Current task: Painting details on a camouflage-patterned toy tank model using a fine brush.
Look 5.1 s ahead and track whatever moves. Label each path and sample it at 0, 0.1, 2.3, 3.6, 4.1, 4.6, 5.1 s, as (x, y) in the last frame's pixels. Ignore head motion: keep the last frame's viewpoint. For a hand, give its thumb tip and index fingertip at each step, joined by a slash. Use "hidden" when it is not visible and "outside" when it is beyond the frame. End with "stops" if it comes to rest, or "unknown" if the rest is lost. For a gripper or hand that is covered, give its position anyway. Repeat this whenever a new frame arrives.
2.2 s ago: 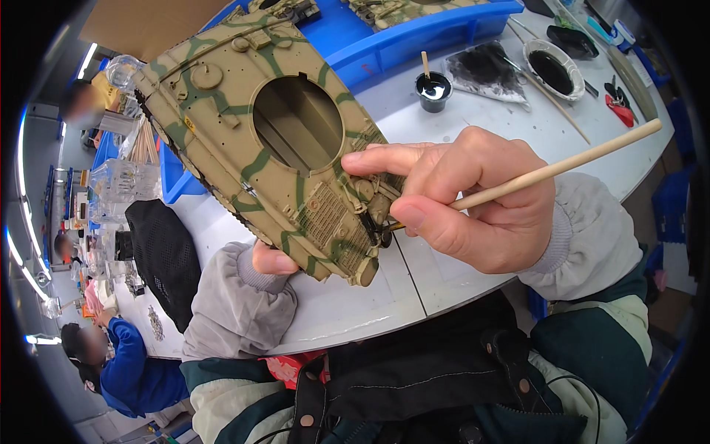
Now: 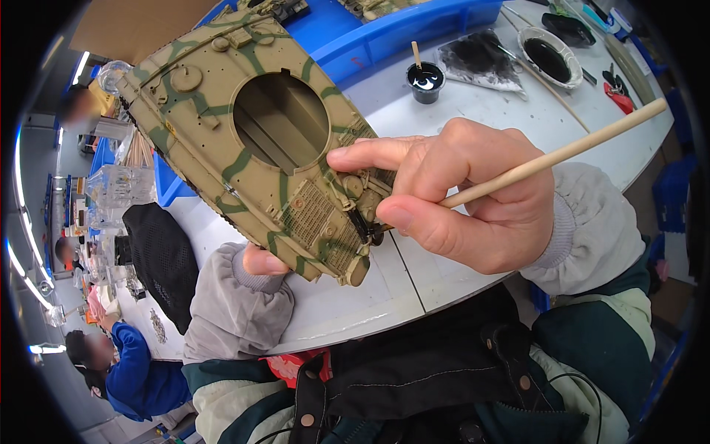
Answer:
camouflage toy tank hull: (257, 147) (255, 148) hidden hidden (255, 157) (268, 218) (267, 256)
fine wooden-handled paintbrush: (524, 171) (523, 172) (525, 194) (526, 193) (511, 144) (536, 141) (539, 171)
right hand: (398, 205)/(426, 215) (398, 205)/(426, 215) (405, 208)/(413, 207) (408, 199)/(413, 207) (427, 167)/(452, 166) (482, 136)/(501, 138) (477, 178)/(496, 179)

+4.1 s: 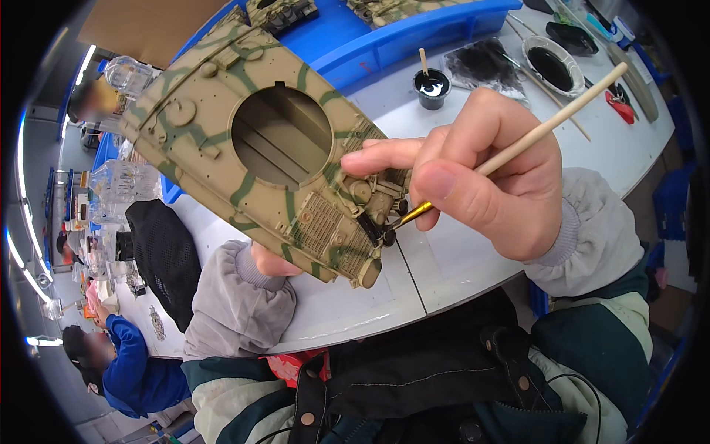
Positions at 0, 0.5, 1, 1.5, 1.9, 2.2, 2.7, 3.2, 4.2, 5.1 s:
camouflage toy tank hull: (266, 155) (274, 217) (275, 252) (279, 248) (274, 240) (275, 238) (275, 239) (275, 238) (275, 239) (291, 257)
fine wooden-handled paintbrush: (513, 150) (535, 147) (537, 175) (532, 167) (532, 189) (532, 195) (531, 189) (530, 191) (526, 177) (534, 187)
left hand: (281, 274)/(352, 155) (116, 327)/(145, 296) (133, 234)/(216, 189) (212, 138)/(287, 94) (211, 138)/(278, 89) (211, 137)/(276, 87) (214, 139)/(273, 88) (213, 141)/(270, 89) (215, 154)/(263, 101) (226, 191)/(247, 137)
right hand: (434, 170)/(457, 169) (486, 142)/(503, 144) (480, 180)/(498, 181) (450, 170)/(467, 164) (438, 180)/(457, 187) (422, 205)/(448, 203) (437, 187)/(444, 203) (438, 188)/(445, 200) (434, 185)/(455, 180) (458, 189)/(473, 193)

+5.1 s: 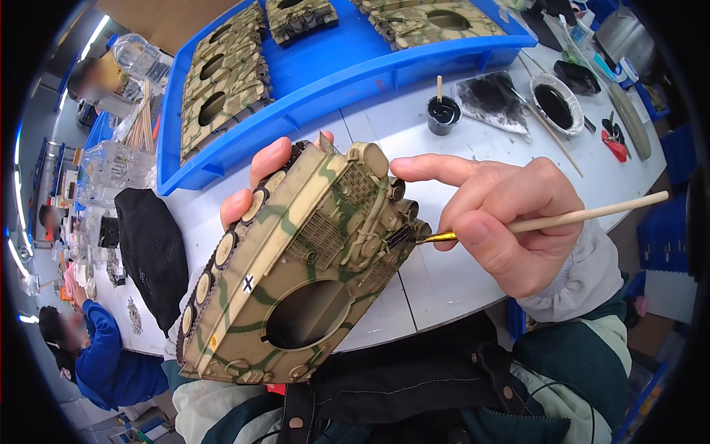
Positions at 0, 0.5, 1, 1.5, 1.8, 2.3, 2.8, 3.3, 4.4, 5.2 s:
camouflage toy tank hull: (297, 266) hidden hidden hidden (294, 164) (303, 168) (313, 158) (317, 157) hidden hidden
fine wooden-handled paintbrush: (541, 222) (544, 171) (544, 117) (512, 69) (500, 66) (497, 69) (536, 106) (507, 240) (508, 249) (495, 263)
right hand: (476, 218)/(488, 223) (506, 145)/(506, 161) (504, 98)/(509, 114) (457, 81)/(471, 96) (448, 85)/(467, 101) (449, 90)/(467, 106) (474, 92)/(482, 103) (408, 232)/(422, 228) (418, 241)/(419, 237) (395, 244)/(411, 245)

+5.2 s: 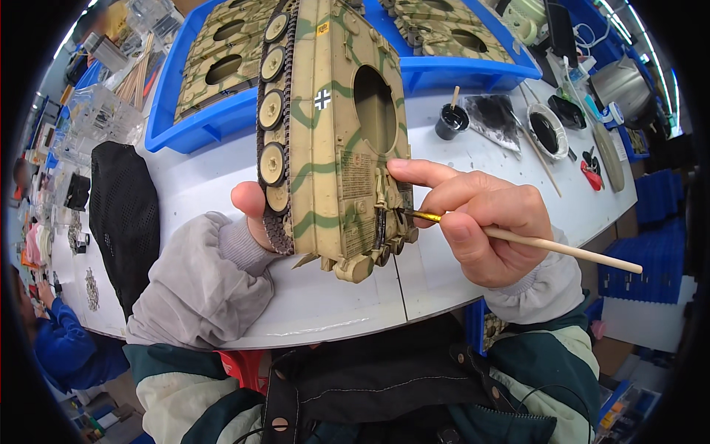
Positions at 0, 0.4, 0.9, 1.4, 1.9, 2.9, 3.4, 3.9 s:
right hand: (428, 219)/(446, 219) (453, 217)/(440, 234) (452, 215)/(438, 235) (429, 216)/(446, 223) (451, 216)/(454, 222) (432, 217)/(456, 231) stops

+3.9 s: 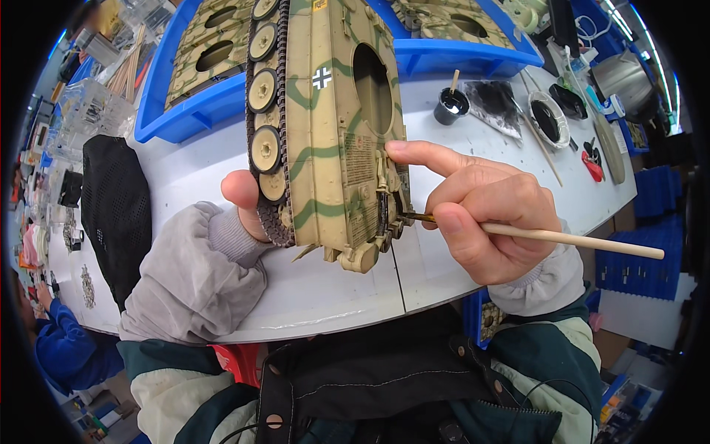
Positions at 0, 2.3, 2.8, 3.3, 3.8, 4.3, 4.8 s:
camouflage toy tank hull: hidden hidden hidden hidden (280, 218) (318, 239) (328, 229)
fine wooden-handled paintbrush: (531, 233) (533, 228) (532, 228) (559, 112) (543, 88) (518, 86) (515, 91)
right hand: (432, 206)/(457, 220) (436, 201)/(457, 218) (451, 202)/(460, 217) (526, 92)/(522, 107) (501, 74)/(506, 90) (467, 87)/(480, 104) (467, 93)/(480, 108)

